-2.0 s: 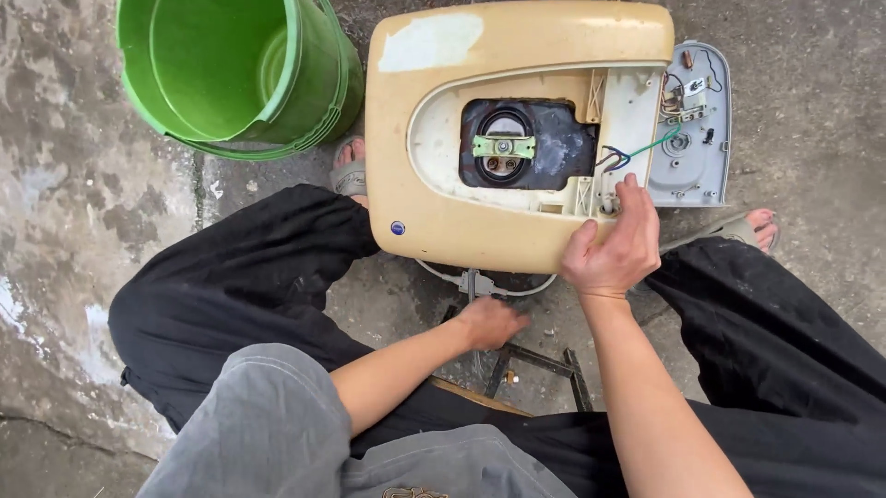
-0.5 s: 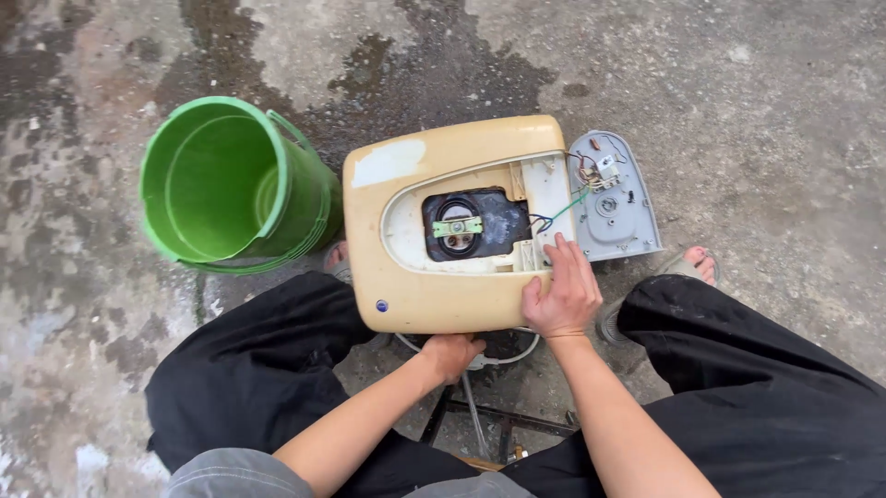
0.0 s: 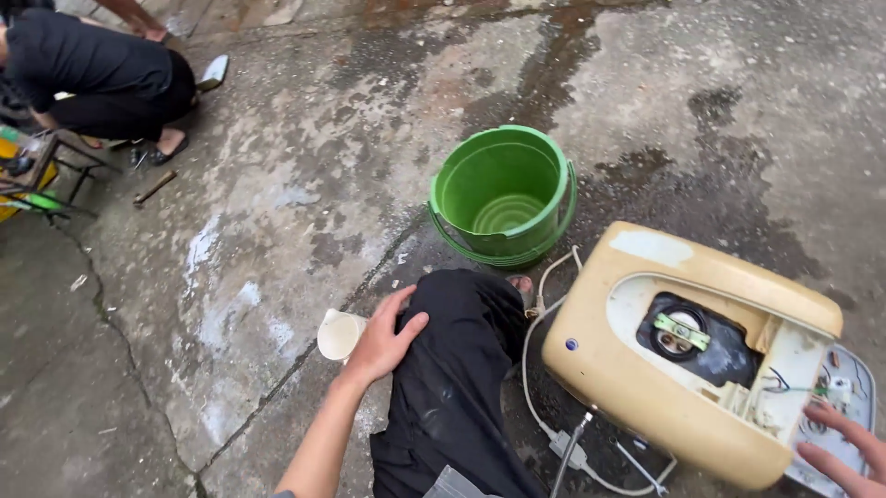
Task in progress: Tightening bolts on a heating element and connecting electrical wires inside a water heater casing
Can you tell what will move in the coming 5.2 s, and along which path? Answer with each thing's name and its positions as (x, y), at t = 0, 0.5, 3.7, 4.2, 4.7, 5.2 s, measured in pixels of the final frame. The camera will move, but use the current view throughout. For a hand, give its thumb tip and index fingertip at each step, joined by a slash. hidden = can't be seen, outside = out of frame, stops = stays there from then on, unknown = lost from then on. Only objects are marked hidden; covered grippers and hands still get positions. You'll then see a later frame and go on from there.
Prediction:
small black plastic cable clamp: (885, 419) (885, 419) (885, 419) (805, 385) (854, 378) outside
left hand: (431, 319)/(420, 288) (458, 293)/(429, 257) unknown

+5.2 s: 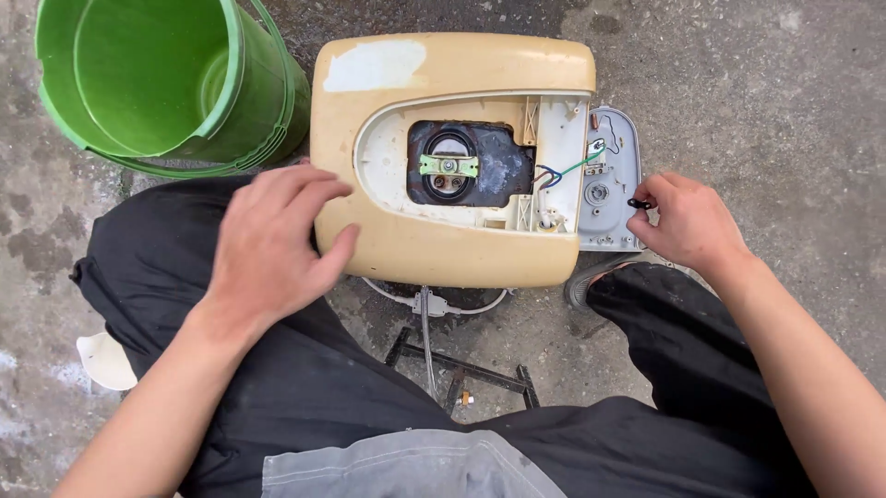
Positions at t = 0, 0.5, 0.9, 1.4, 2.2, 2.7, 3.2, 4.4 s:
small black plastic cable clamp: (640, 203) (578, 223) (568, 203) (560, 213) (563, 207) (559, 197) hidden hidden
left hand: (349, 229)/(343, 188) (538, 211)/(525, 210) (554, 209)/(553, 210) (564, 204)/(563, 196) (550, 199)/(555, 200) (559, 218)/(556, 197) (558, 203)/(554, 205) (553, 189)/(545, 198)
right hand: (642, 218)/(645, 199) (589, 237)/(587, 222) (587, 218)/(585, 209) (578, 224)/(575, 213) (577, 216)/(574, 205) (577, 197)/(571, 196) (574, 198)/(563, 187) (572, 205)/(569, 199)

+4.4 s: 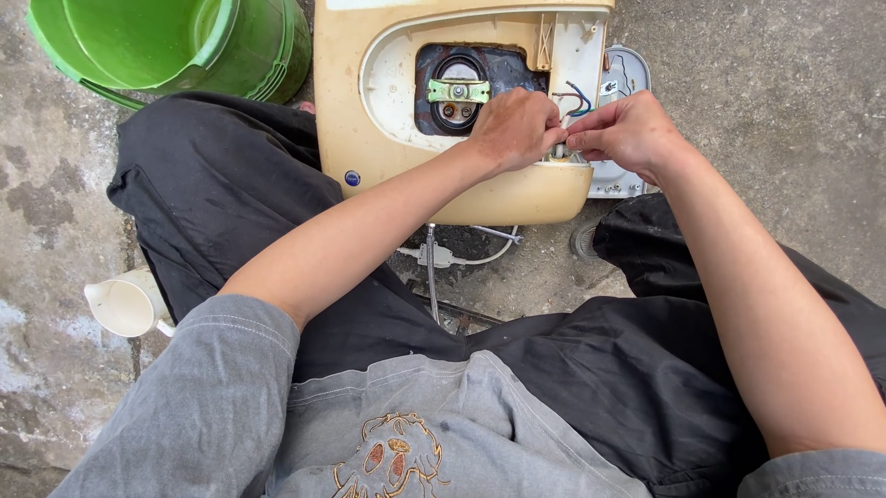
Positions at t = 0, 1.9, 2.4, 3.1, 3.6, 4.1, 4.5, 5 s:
small black plastic cable clamp: hidden hidden hidden (528, 112) (622, 65) stops
left hand: (554, 129)/(545, 139) (299, 318)/(303, 315) (334, 290)/(343, 288) (159, 272)/(162, 270) (65, 193)/(72, 173) (103, 181)/(121, 167) (131, 160)/(147, 151) (376, 89)/(371, 62)

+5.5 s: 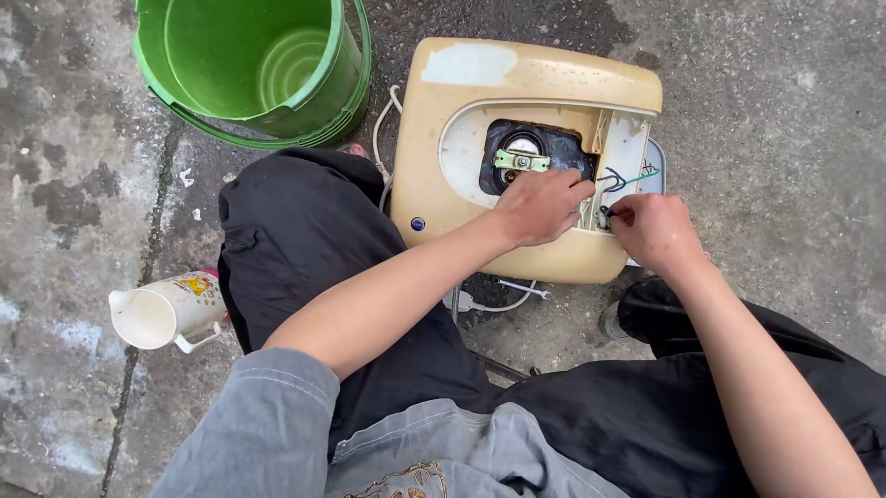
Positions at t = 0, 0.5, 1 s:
left hand: (573, 213)/(582, 191) (594, 218)/(596, 217) (597, 212)/(591, 215)

